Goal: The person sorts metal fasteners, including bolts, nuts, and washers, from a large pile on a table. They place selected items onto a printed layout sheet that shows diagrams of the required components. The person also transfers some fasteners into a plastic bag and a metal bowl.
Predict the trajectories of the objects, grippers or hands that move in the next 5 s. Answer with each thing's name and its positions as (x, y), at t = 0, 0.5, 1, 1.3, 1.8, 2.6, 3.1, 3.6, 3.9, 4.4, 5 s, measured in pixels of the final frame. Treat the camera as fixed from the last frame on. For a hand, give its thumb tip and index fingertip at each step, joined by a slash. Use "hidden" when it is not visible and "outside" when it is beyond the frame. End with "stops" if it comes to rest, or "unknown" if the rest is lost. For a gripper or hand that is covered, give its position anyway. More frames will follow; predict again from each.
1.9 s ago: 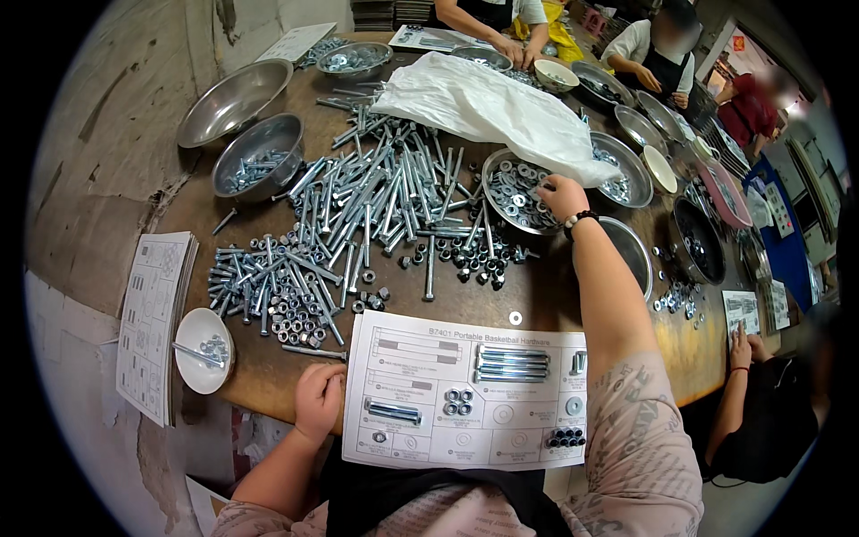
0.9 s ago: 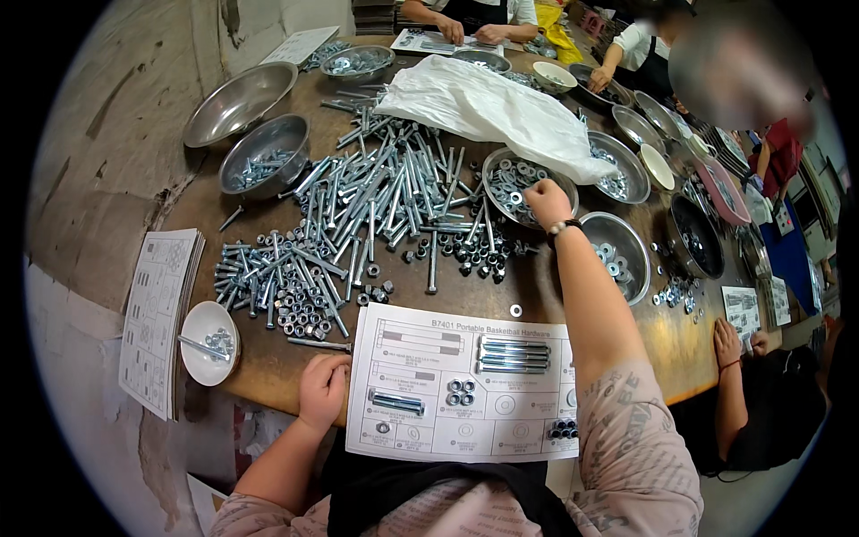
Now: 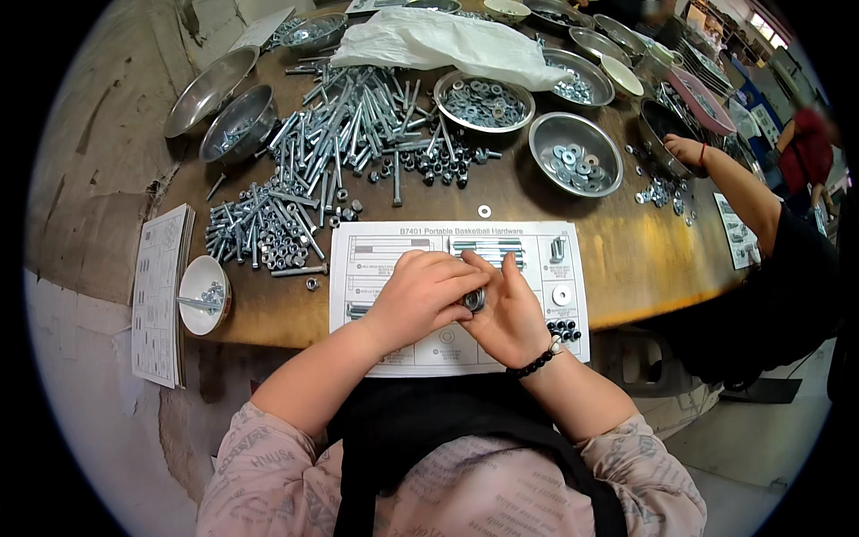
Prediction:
printed layout sheet with fasteners: (459, 298) (459, 298) (459, 298) (459, 298) (461, 298) (458, 298) (460, 300) (458, 300) (459, 297) (463, 296) (563, 296)
stack of small silver washers: (474, 298) (493, 310) (507, 332) stops
stack of large silver washers: (562, 294) (562, 294) (562, 294) (562, 294) (562, 294) (561, 293) (563, 291) (564, 292) (703, 278) stops
left hand: (465, 316)/(482, 277) (484, 318)/(506, 295) (498, 335)/(513, 324) (496, 338)/(513, 326) (333, 298)/(330, 277) (325, 309)/(327, 290) (326, 313)/(330, 293) (324, 309)/(329, 290) (325, 308)/(330, 292) (321, 297)/(328, 284) (446, 296)/(451, 277)
right hand: (513, 252)/(461, 252) (550, 268)/(503, 258) (633, 295)/(607, 280) (638, 297)/(618, 284) (585, 356)/(589, 339) (564, 300)/(569, 289) (561, 303)/(571, 289) (562, 308)/(567, 284) (599, 319)/(604, 308) (583, 349)/(584, 338) (660, 334)/(657, 326)

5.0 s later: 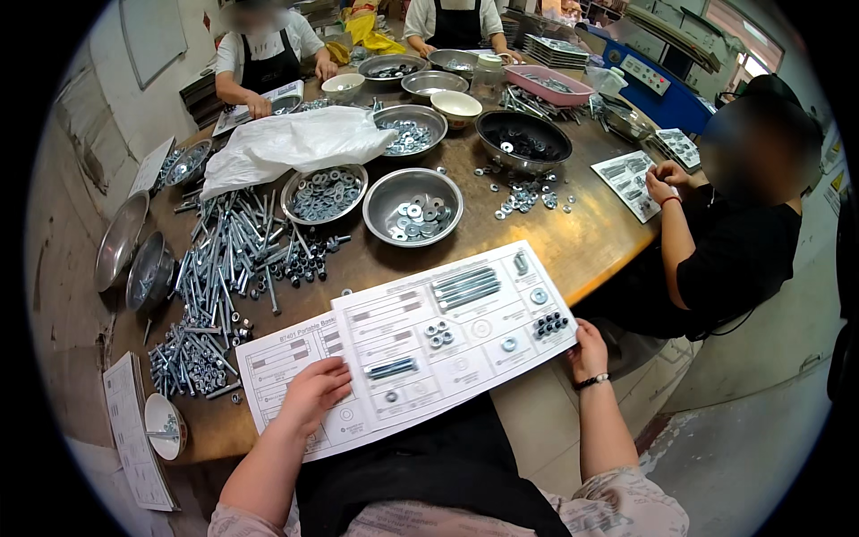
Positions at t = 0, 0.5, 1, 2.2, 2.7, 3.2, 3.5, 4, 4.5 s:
printed layout sheet with fasteners: (454, 338) (535, 290) stops
left hand: (337, 378)/(342, 360) (459, 335)/(461, 320) (363, 315)/(371, 335) unknown
right hand: (580, 325)/(574, 319) (605, 322)/(612, 320) (618, 321)/(630, 309) (518, 309)/(519, 284) (502, 313)/(501, 288) (469, 312)/(465, 289) (378, 304)/(372, 296) (322, 267)/(322, 268) (313, 288)/(311, 277)

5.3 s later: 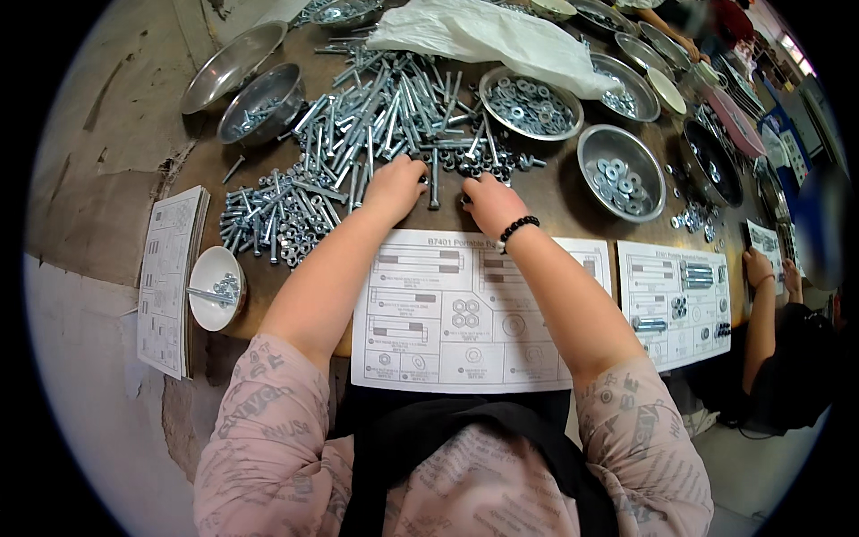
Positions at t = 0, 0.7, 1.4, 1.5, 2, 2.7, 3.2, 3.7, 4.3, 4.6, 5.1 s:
pair of black cap nuts: (466, 199) (594, 351) stops
pair of black cap nuts: (423, 179) (551, 327) (573, 358) stops
pair of black cap nuts: hidden hidden hidden hidden (524, 203) (573, 250) (595, 332) (596, 344) stops
pair of black cap nuts: hidden hidden hidden hidden hidden (476, 173) (568, 310) (577, 346) stops
left hand: (421, 188)/(420, 176) (543, 336)/(548, 323) (558, 348)/(572, 341) (550, 326)/(564, 316) (475, 185)/(479, 162) (473, 181)/(472, 170) (559, 318)/(563, 304) (563, 341)/(578, 337) (546, 319)/(564, 310) (481, 267)/(491, 258) (478, 272)/(489, 266)
right hand: (468, 207)/(473, 195) (592, 360)/(593, 346) (597, 357)/(600, 338) (600, 344)/(604, 326) (515, 207)/(519, 197) (566, 259)/(566, 243) (595, 338)/(592, 325) (602, 340)/(596, 335) (617, 317)/(611, 312) (632, 213)/(628, 208) (614, 206)/(616, 200)

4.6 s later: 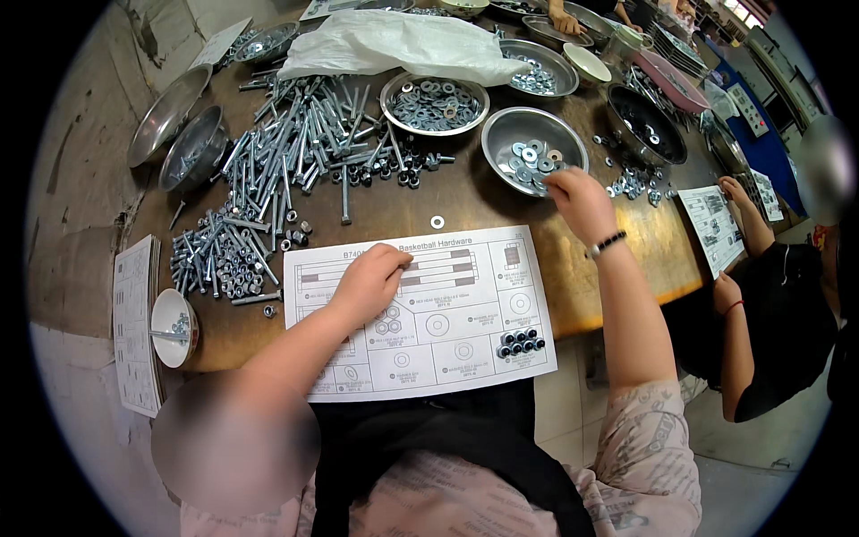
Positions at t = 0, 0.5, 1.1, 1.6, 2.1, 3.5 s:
stack of large silver washers: hidden (538, 178) (537, 177) (531, 155) (521, 301) hidden
right hand: (552, 190)/(547, 186) (542, 187)/(544, 180) (539, 192)/(540, 182) (531, 164)/(534, 154) (525, 304)/(520, 290) (435, 175)/(444, 163)

